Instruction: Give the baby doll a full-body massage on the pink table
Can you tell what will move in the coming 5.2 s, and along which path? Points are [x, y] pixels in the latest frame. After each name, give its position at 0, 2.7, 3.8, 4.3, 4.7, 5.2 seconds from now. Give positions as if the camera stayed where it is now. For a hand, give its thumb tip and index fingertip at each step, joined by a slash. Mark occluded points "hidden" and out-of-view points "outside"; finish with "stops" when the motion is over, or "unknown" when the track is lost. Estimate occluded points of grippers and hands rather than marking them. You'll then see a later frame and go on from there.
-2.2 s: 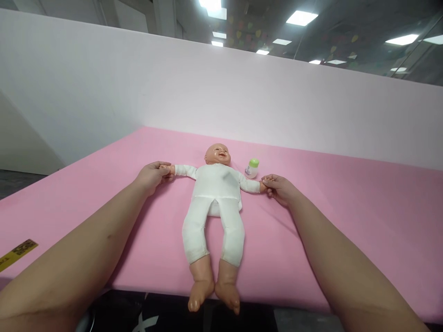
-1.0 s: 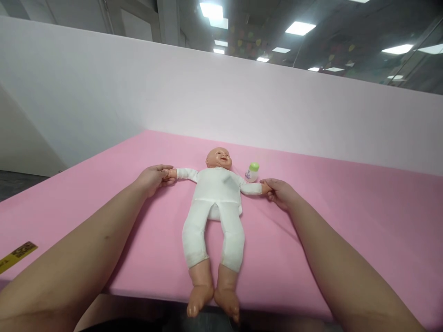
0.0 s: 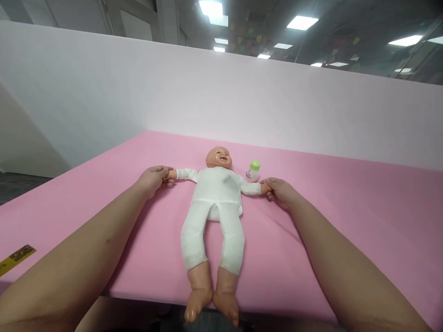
right hand: [265, 183]/[264, 186] [252, 176]/[254, 171] [258, 175]/[261, 172] [258, 174]/[262, 170] [241, 191]/[232, 184] [249, 181]/[251, 173]

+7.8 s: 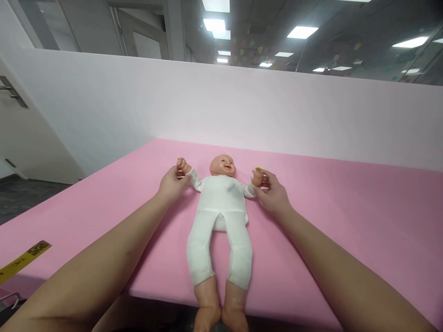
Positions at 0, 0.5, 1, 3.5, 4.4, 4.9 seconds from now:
left hand: [191, 176]/[187, 170] [206, 191]/[213, 186] [182, 176]/[181, 174] [204, 181]/[202, 177] [198, 177]/[197, 175] [181, 176]/[176, 173]
right hand: [256, 187]/[261, 169] [241, 200]/[232, 193] [267, 185]/[268, 181] [257, 186]/[262, 174] [255, 184]/[259, 175] [267, 186]/[274, 183]

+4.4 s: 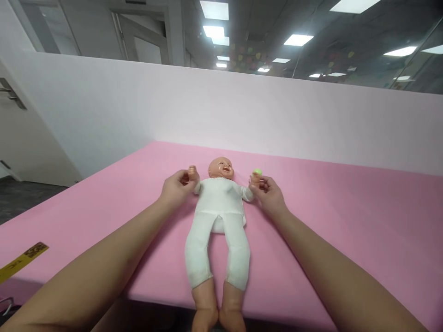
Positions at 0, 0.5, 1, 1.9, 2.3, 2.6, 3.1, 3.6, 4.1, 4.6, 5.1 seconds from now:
left hand: [197, 179]/[196, 177] [180, 178]/[175, 176] [205, 188]/[205, 180] [201, 183]/[200, 186] [169, 173]/[162, 171] [171, 175]/[160, 166] [187, 283]/[178, 244] [216, 311]/[214, 264] [199, 237]/[201, 210] [213, 191]/[212, 179] [195, 232]/[198, 209]
right hand: [253, 186]/[257, 177] [265, 189]/[272, 186] [249, 189]/[253, 177] [252, 187]/[254, 177] [269, 187]/[274, 183] [267, 187]/[275, 182] [265, 186]/[272, 181] [262, 187]/[269, 180] [240, 193]/[238, 178] [235, 200]/[228, 192] [262, 182]/[267, 173]

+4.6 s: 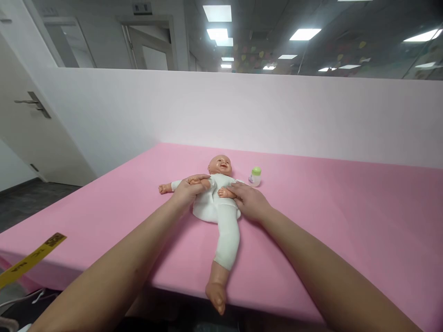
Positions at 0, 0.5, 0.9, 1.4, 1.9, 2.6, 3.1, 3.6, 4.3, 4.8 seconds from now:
left hand: [208, 187]/[209, 177] [188, 224]/[192, 203] [179, 266]/[183, 236] [183, 251]/[187, 223] [214, 211]/[213, 190] [183, 277]/[180, 240] [184, 283]/[182, 246] [207, 213]/[202, 191] [188, 255]/[188, 224] [181, 283]/[182, 247]
right hand: [232, 196]/[225, 189] [260, 179]/[265, 171] [263, 184]/[268, 179] [256, 182]/[258, 171] [232, 199]/[223, 192] [262, 183]/[269, 176] [258, 183]/[272, 172] [233, 195]/[226, 194] [247, 185]/[256, 171] [263, 189]/[272, 181]

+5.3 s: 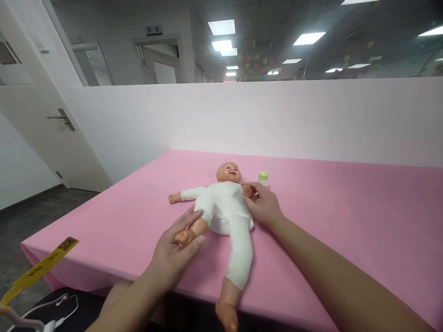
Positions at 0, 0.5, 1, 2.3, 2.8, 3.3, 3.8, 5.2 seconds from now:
left hand: [205, 231]/[202, 208] [216, 212]/[213, 194] [203, 280]/[212, 249] [217, 206]/[213, 192] [202, 266]/[202, 236] [203, 282]/[206, 251] [222, 212]/[218, 195] [203, 271]/[205, 242]
right hand: [247, 197]/[245, 187] [242, 201]/[236, 199] [271, 189]/[276, 186] [240, 203]/[235, 202] [266, 187]/[272, 175] [273, 190]/[280, 182] [240, 203]/[233, 202] [271, 186]/[278, 179]

